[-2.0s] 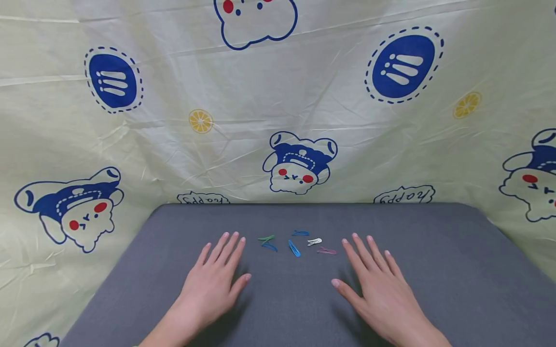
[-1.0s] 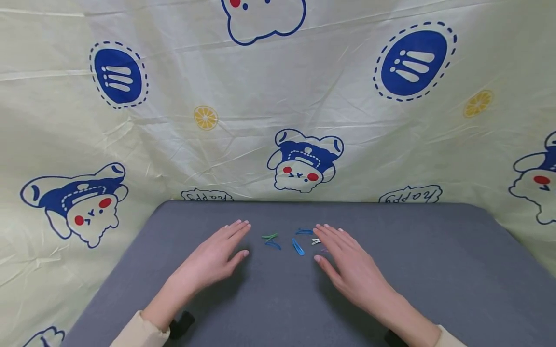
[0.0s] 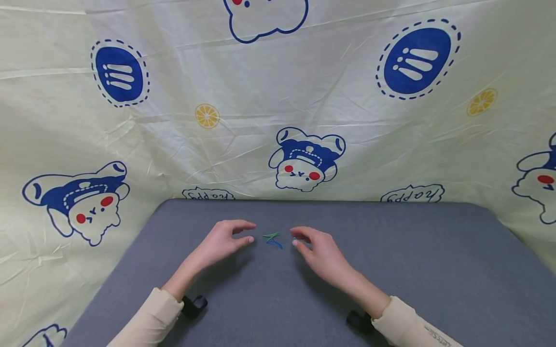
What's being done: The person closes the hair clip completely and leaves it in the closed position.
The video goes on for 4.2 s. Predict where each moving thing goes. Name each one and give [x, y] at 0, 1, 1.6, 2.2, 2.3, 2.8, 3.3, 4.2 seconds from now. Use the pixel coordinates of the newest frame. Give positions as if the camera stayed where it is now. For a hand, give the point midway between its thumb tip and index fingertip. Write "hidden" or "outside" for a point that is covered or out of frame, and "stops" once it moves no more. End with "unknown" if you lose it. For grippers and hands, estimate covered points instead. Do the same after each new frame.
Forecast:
blue snap hair clip: [274, 243] [274, 243] [273, 242] [272, 247] [273, 248] [272, 246] [272, 239] [283, 237]
right hand: [301, 237] [288, 241] [287, 243] [286, 244] [286, 245] [285, 243] [286, 237] [298, 235]

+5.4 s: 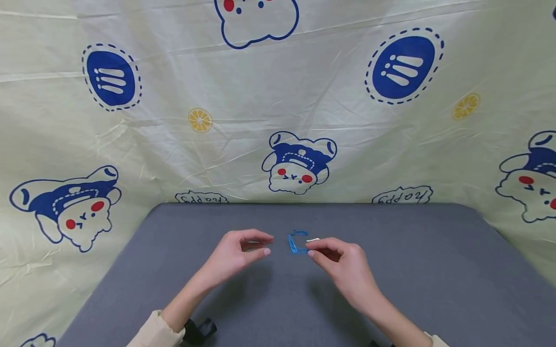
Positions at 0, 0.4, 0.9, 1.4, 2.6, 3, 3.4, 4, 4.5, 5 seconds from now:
blue snap hair clip: [301, 251] [304, 260] [306, 270] [313, 279] [304, 289] [303, 289] [302, 288] [302, 290] [302, 298] [301, 293]
left hand: [282, 244] [285, 255] [291, 269] [298, 276] [310, 290] [309, 289] [308, 288] [307, 290] [307, 296] [305, 291]
right hand: [316, 248] [320, 256] [324, 268] [331, 275] [320, 286] [319, 286] [319, 287] [318, 288] [317, 295] [317, 285]

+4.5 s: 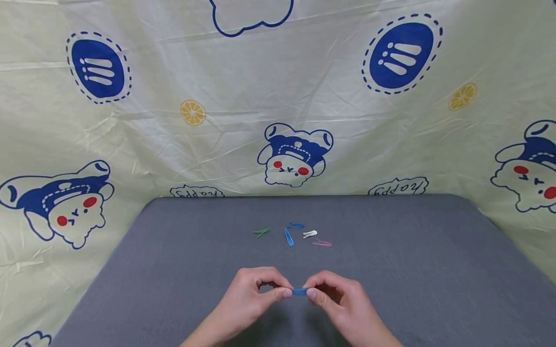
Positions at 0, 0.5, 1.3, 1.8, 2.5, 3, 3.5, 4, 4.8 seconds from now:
blue snap hair clip: [299, 291] [298, 286] [286, 277] [278, 267] [269, 265] [270, 269] stops
left hand: [304, 289] [302, 285] [288, 274] [281, 266] [272, 264] [272, 268] [272, 270] [272, 270] [277, 256]
right hand: [313, 288] [314, 279] [299, 278] [292, 269] [284, 266] [285, 269] [286, 271] [287, 271] [298, 259]

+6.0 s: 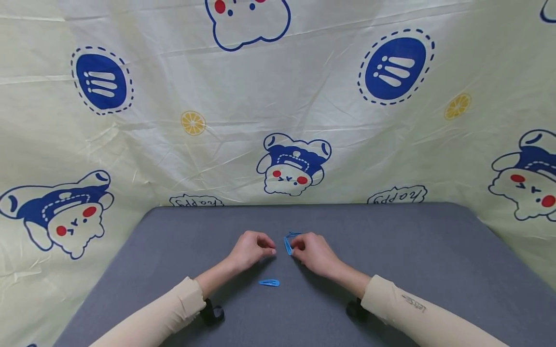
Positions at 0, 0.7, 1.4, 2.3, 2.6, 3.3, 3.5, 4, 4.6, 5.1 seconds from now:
blue snap hair clip: [288, 247] [284, 252] [280, 254] [282, 259] [281, 256] [288, 253] [292, 256] [298, 264] [306, 277] [310, 285]
left hand: [285, 247] [283, 249] [278, 253] [270, 256] [274, 255] [280, 252] [282, 254] [284, 262] [288, 278] [297, 289]
right hand: [300, 248] [296, 251] [294, 254] [295, 255] [295, 254] [303, 252] [307, 255] [314, 263] [323, 275] [326, 286]

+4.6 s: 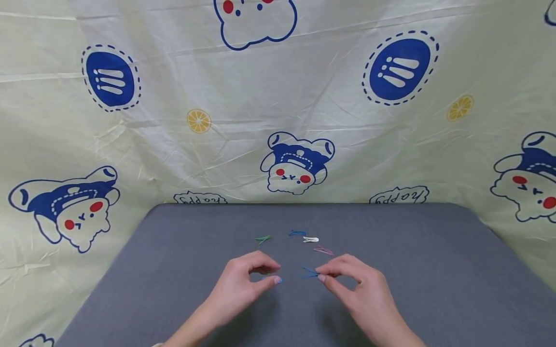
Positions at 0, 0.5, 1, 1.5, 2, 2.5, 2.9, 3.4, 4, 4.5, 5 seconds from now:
blue snap hair clip: [310, 273] [314, 281] [307, 290] [303, 295] [303, 294] [301, 292] [301, 295] [301, 297] [302, 290] [303, 288] [302, 277]
left hand: [291, 274] [300, 284] [306, 291] [310, 297] [309, 297] [306, 293] [305, 296] [306, 296] [305, 288] [304, 286] [304, 277]
right hand: [327, 272] [329, 282] [324, 291] [321, 296] [319, 294] [318, 292] [317, 293] [316, 293] [317, 287] [316, 286] [314, 278]

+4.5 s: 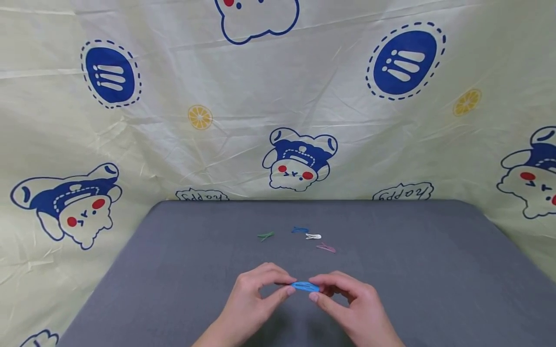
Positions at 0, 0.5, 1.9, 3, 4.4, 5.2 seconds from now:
blue snap hair clip: [305, 286] [304, 275] [300, 268] [302, 275] stops
left hand: [306, 285] [306, 275] [302, 269] [304, 276] [289, 253] [266, 235]
right hand: [319, 285] [316, 276] [313, 269] [315, 276] [305, 259] [289, 239]

